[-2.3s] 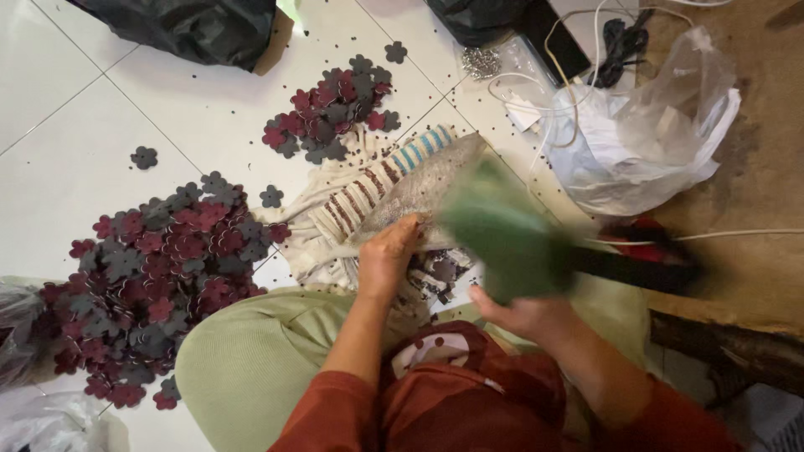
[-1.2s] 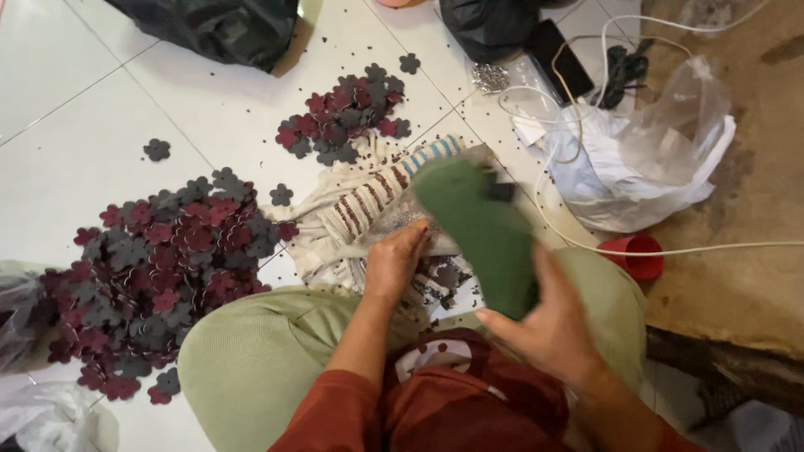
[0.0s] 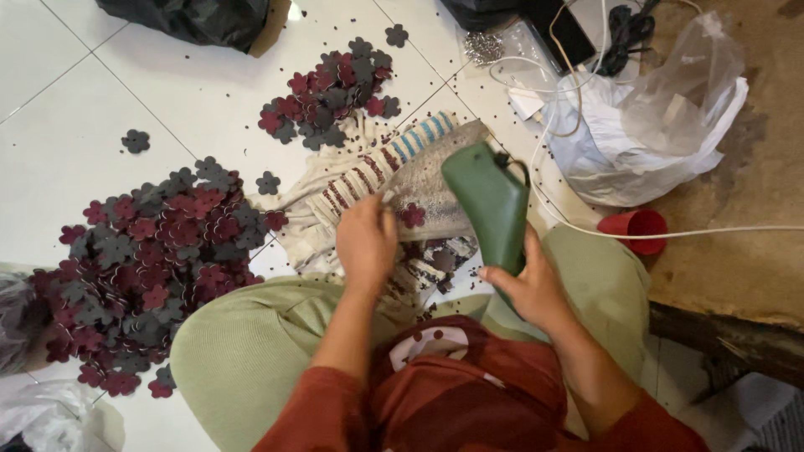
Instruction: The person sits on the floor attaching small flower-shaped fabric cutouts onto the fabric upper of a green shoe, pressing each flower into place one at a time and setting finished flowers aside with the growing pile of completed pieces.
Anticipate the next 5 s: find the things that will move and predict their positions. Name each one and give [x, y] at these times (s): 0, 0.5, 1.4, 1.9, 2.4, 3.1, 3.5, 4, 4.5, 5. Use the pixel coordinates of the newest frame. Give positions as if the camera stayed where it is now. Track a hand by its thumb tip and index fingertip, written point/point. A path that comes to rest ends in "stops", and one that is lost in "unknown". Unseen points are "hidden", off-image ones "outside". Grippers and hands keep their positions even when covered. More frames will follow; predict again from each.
green plastic shoe last: [490, 207] [489, 200] [479, 206] [476, 202] [475, 200] [459, 190] [468, 198] [465, 192] [469, 195] [452, 191]
thin metal hole punch: [386, 198] [304, 199] [275, 129] [395, 210] [376, 193] [390, 213] [396, 240] [409, 218] [377, 234] [366, 202]
maroon flower cutout: hidden hidden hidden [421, 214] [416, 214] [425, 230] [431, 241] [421, 216] stops
maroon flower cutout: hidden hidden hidden hidden hidden hidden [440, 245] [465, 236] [415, 240] hidden
left hand: [388, 208]/[381, 205] [320, 204]/[294, 193] [291, 117]/[285, 124] [410, 213]/[401, 217] [381, 198]/[377, 186] [401, 220]/[396, 213] [412, 243]/[414, 238] [413, 220]/[411, 208] [402, 236]/[402, 231] [378, 205]/[378, 189]
right hand: [480, 268]/[515, 208] [477, 256]/[510, 208] [471, 261]/[506, 212] [467, 254]/[504, 205] [466, 258]/[506, 207] [454, 246]/[509, 183] [430, 259]/[442, 235] [454, 239]/[459, 228] [441, 251]/[440, 230] [449, 248]/[490, 191]

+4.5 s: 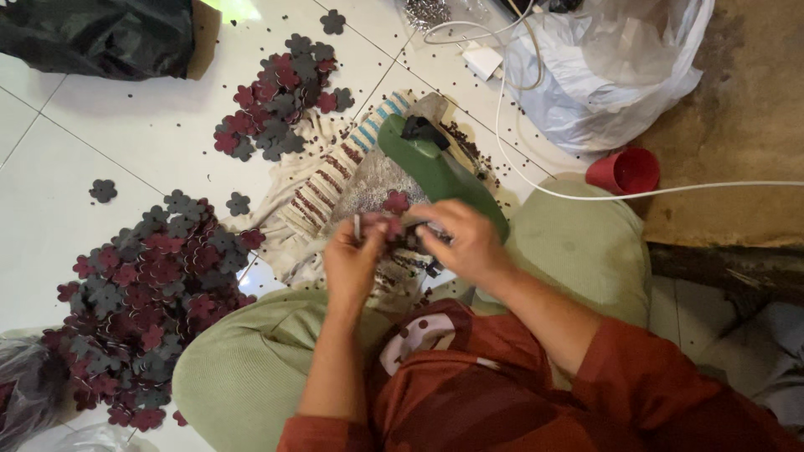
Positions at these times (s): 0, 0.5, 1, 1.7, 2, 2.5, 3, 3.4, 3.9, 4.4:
green plastic shoe last: [436, 169] [424, 168] [421, 170] [422, 172] [422, 171] [453, 142] [425, 194] [635, 103] [468, 159] [447, 187]
thin metal hole punch: [357, 227] [338, 198] [366, 196] [370, 198] [380, 197] [399, 188] [402, 186] [405, 184] [405, 183] [393, 187]
maroon flower cutout: [391, 227] hidden hidden hidden hidden [354, 207] stops
left hand: [381, 225]/[382, 219] [351, 199]/[348, 182] [366, 195]/[361, 190] [382, 202]/[381, 195] [393, 200]/[393, 194] [400, 197]/[398, 180] [404, 207]/[401, 197] [405, 194]/[405, 181] [404, 198]/[404, 181] [393, 192]/[391, 186]
right hand: [420, 233]/[414, 212] [433, 226]/[463, 160] [434, 227]/[461, 162] [433, 240]/[463, 165] [437, 242]/[462, 161] [462, 231]/[511, 148] [456, 265]/[471, 182] [489, 258]/[515, 182] [480, 269]/[510, 177] [472, 264]/[495, 182]

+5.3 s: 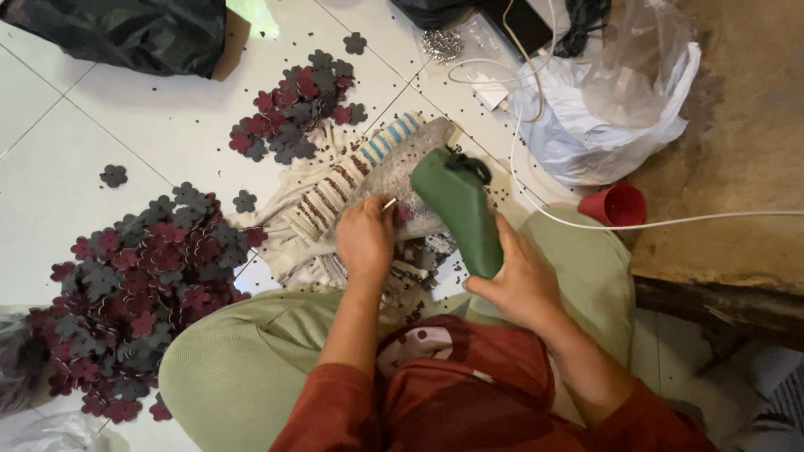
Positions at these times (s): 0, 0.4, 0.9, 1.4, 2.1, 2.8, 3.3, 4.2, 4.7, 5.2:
green plastic shoe last: [459, 207] [450, 216] [449, 218] [448, 220] [627, 178] [658, 208] [460, 232] [430, 187] [427, 177] [427, 179]
thin metal hole punch: [389, 203] [364, 189] [367, 200] [377, 202] [401, 204] [407, 204] [403, 205] [382, 212] [378, 225] [393, 241]
maroon flower cutout: [401, 215] [397, 216] [397, 216] [397, 216] hidden hidden hidden [400, 227] [427, 241] [426, 245]
left hand: [392, 206]/[385, 199] [370, 194]/[371, 183] [367, 200]/[367, 192] [379, 209]/[378, 199] [396, 218]/[396, 198] [400, 224]/[402, 200] [400, 214]/[398, 198] [376, 208]/[382, 198] [372, 227]/[378, 218] [416, 247]/[406, 245]
right hand: [469, 284]/[500, 210] [465, 286]/[488, 211] [466, 290]/[489, 213] [465, 289]/[486, 214] [490, 295]/[520, 258] [475, 285]/[506, 233] [479, 304]/[497, 222] [435, 247]/[466, 178] [437, 244]/[440, 227] [438, 244]/[439, 230]

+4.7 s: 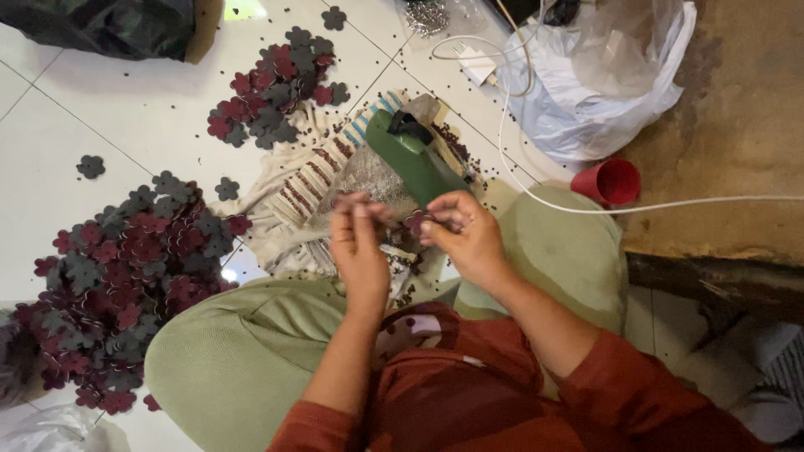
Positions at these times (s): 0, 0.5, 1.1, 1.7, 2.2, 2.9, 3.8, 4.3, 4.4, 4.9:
thin metal hole punch: [364, 208] [382, 224] [379, 228] [365, 229] [344, 227] [235, 263] [333, 188] [343, 190] [330, 190] [339, 187]
maroon flower cutout: [417, 223] [416, 227] [416, 236] [402, 229] [381, 211] [203, 213] hidden hidden hidden hidden
maroon flower cutout: [345, 200] [345, 200] [345, 200] [345, 200] [345, 200] [345, 200] [353, 187] [387, 199] stops
left hand: [358, 211]/[364, 201] [406, 230]/[396, 228] [406, 236]/[392, 236] [390, 230]/[378, 233] [374, 224]/[354, 225] [240, 241]/[245, 251] [346, 192]/[332, 203] [361, 192]/[348, 198] [340, 182]/[342, 187] [350, 186]/[344, 185]
right hand: [427, 226]/[430, 208] [428, 225]/[428, 211] [427, 226]/[425, 211] [438, 216]/[441, 213] [429, 229]/[431, 223] [430, 225]/[432, 220] [423, 227]/[461, 155] [420, 231]/[455, 156] stops

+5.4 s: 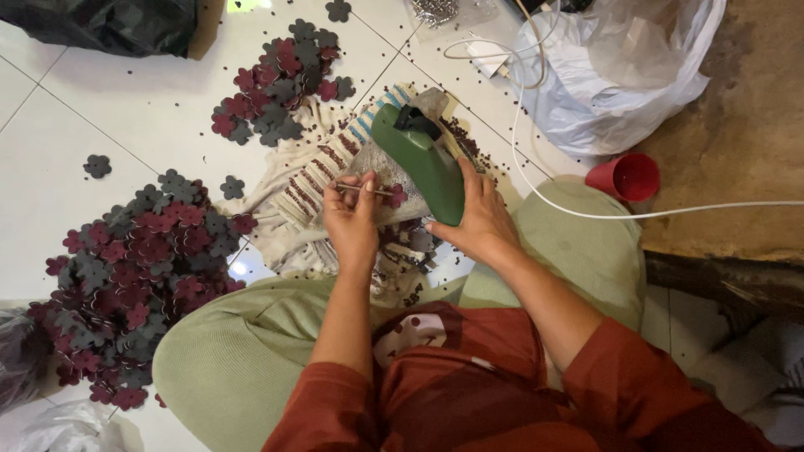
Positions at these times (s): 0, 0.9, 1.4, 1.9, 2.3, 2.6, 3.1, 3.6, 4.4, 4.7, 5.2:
green plastic shoe last: [420, 161] [419, 161] [429, 153] [414, 198] [548, 138] [443, 196] [629, 227] [458, 216] [457, 184] [452, 189] [451, 196]
thin metal hole punch: [363, 190] [373, 199] [395, 185] [400, 180] [403, 176] [405, 176] [408, 176] [395, 177] [388, 181] [169, 217] [244, 122]
left hand: [368, 184]/[356, 180] [388, 192]/[384, 185] [395, 195]/[394, 184] [395, 201]/[397, 188] [402, 189]/[402, 172] [400, 194]/[402, 179] [407, 186]/[405, 174] [396, 181]/[394, 172] [389, 188]/[379, 182] [197, 213]/[186, 215] [271, 111]/[254, 115]
right hand: [431, 230]/[467, 155] [428, 233]/[467, 156] [446, 234]/[480, 154] [448, 264]/[462, 179] [483, 270]/[511, 212] [467, 272]/[487, 187] [464, 271]/[492, 217] [483, 278]/[488, 198] [473, 259]/[498, 177] [467, 258]/[492, 175] [469, 265]/[486, 180]

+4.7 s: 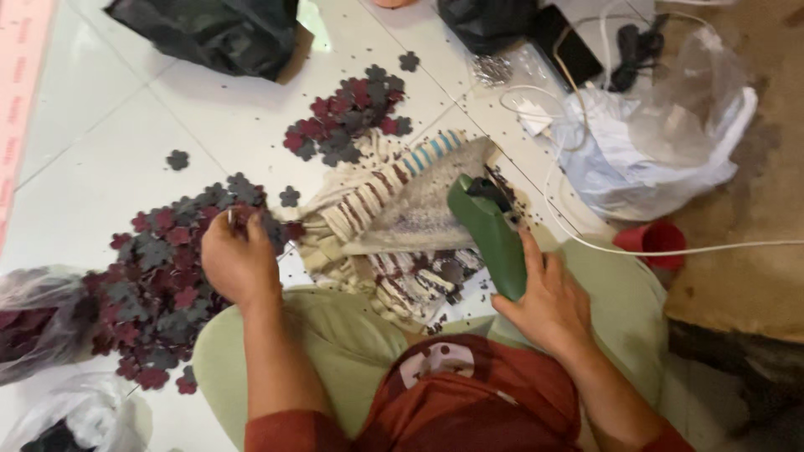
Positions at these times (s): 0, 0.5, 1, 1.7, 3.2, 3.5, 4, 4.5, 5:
thin metal hole punch: [231, 218] [308, 146] [314, 144] [347, 202] [426, 221] [435, 245] [389, 209] [397, 218] [400, 221]
maroon flower cutout: hidden hidden hidden [375, 184] [399, 214] [434, 234] stops
dark gray flower cutout: hidden hidden hidden [367, 201] [359, 224] stops
left hand: [256, 219]/[245, 219] [334, 140]/[318, 141] [342, 131]/[322, 137] [380, 209]/[371, 206] [429, 225]/[429, 214] [439, 246]/[437, 231] [399, 213]/[399, 206] [412, 219]/[409, 212] [413, 220]/[411, 212]

